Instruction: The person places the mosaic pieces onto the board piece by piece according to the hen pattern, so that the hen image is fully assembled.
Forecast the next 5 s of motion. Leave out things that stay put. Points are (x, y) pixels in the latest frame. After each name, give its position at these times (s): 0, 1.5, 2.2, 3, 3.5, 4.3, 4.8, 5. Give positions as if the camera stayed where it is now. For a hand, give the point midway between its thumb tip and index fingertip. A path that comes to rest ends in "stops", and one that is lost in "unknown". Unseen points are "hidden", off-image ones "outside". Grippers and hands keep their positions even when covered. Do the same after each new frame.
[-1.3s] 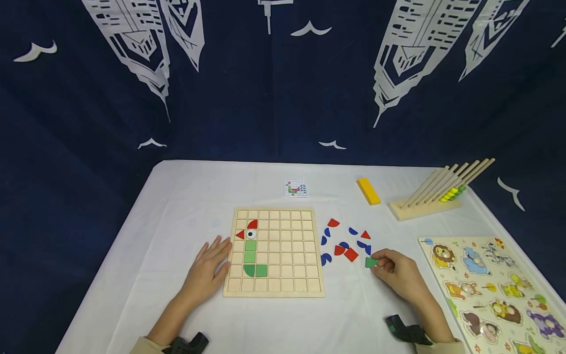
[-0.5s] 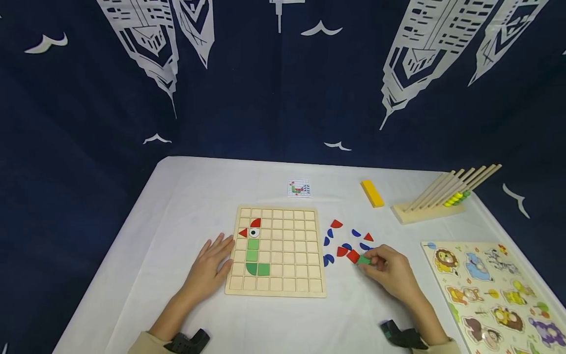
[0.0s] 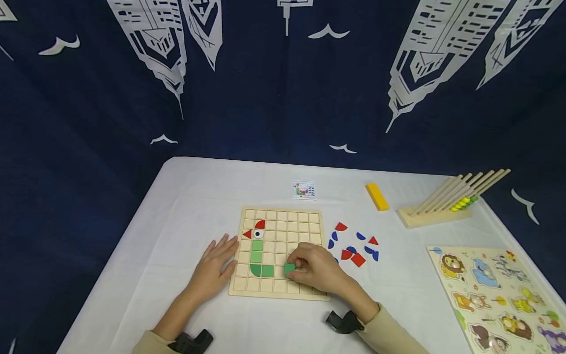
red quarter-circle piece: (341, 227) (341, 227) (341, 227) (341, 228) (333, 227) (270, 256) stops
right hand: (296, 271) (309, 263) (356, 229) (347, 228) (340, 230) (278, 258) stops

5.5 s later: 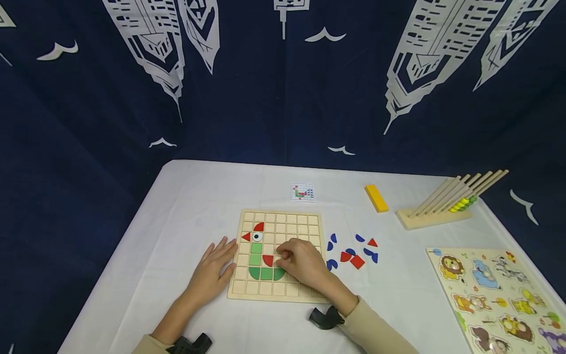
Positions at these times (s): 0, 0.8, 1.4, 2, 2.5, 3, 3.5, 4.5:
red square piece: (357, 262) (358, 262) (358, 261) (298, 253) (281, 260) stops
right hand: (284, 259) (366, 265) (365, 263) (307, 257) (289, 262) (290, 262) (334, 262) (350, 257)

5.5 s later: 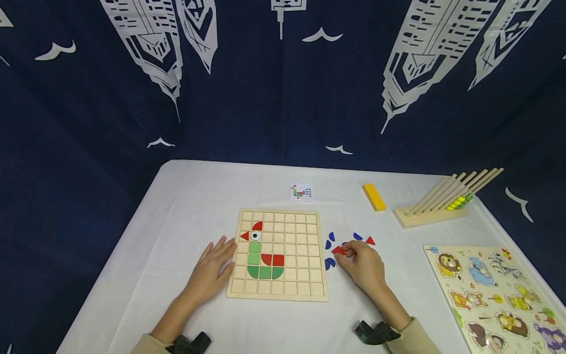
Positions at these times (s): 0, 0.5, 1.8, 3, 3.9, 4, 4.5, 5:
red quarter-circle piece: (338, 251) (314, 253) (290, 261) stops
red triangle piece: (371, 241) (371, 241) (371, 241) (371, 241) (370, 240) (370, 239) (323, 249) (265, 285)
right hand: (346, 253) (320, 256) (296, 259) (302, 256) (376, 240) (376, 239) (330, 250) (273, 285)

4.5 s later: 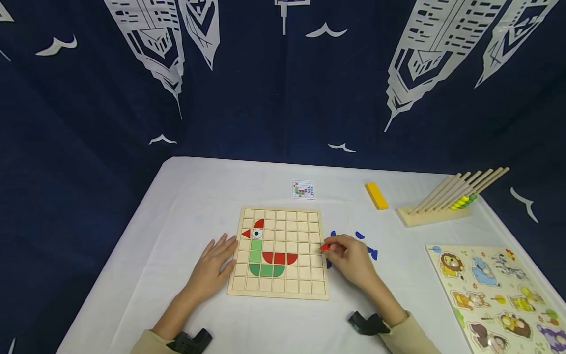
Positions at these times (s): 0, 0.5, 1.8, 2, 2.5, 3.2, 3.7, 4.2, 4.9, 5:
red triangle piece: (325, 248) (266, 283) stops
blue semicircle piece: (348, 244) (348, 244) (348, 244) (347, 242) (345, 244) (343, 243) (322, 236) (293, 246) stops
right hand: (332, 248) (274, 284) (316, 261) (348, 247) (353, 246) (348, 244) (327, 240) (298, 247) (338, 236) (342, 237)

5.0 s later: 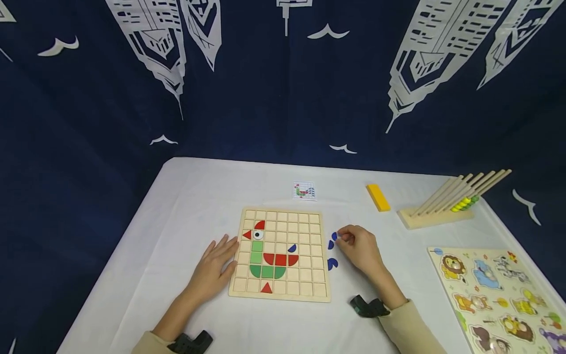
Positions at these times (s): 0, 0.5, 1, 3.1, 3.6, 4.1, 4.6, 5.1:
blue semicircle piece: (334, 236) (334, 236) (335, 234) (304, 239) stops
blue semicircle piece: (334, 262) (334, 262) (334, 262) (334, 262) (333, 261) (336, 260) (324, 240) (317, 238)
right hand: (343, 238) (340, 238) (339, 235) (342, 260) (339, 262) (342, 261) (330, 242) (323, 240)

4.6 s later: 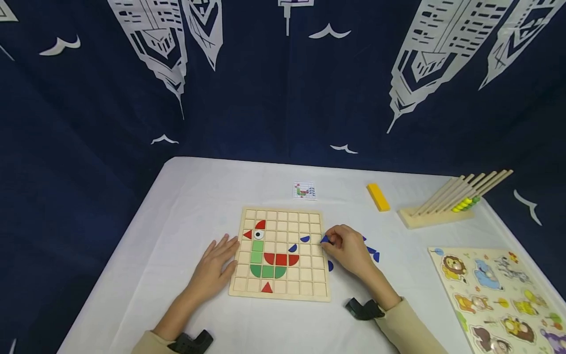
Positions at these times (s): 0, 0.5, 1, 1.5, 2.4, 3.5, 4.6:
blue semicircle piece: (331, 265) (331, 265) (331, 265) (331, 265) (331, 264) (307, 247) (305, 249)
right hand: (331, 242) (323, 240) (324, 241) (328, 239) (337, 266) (314, 250) (337, 246)

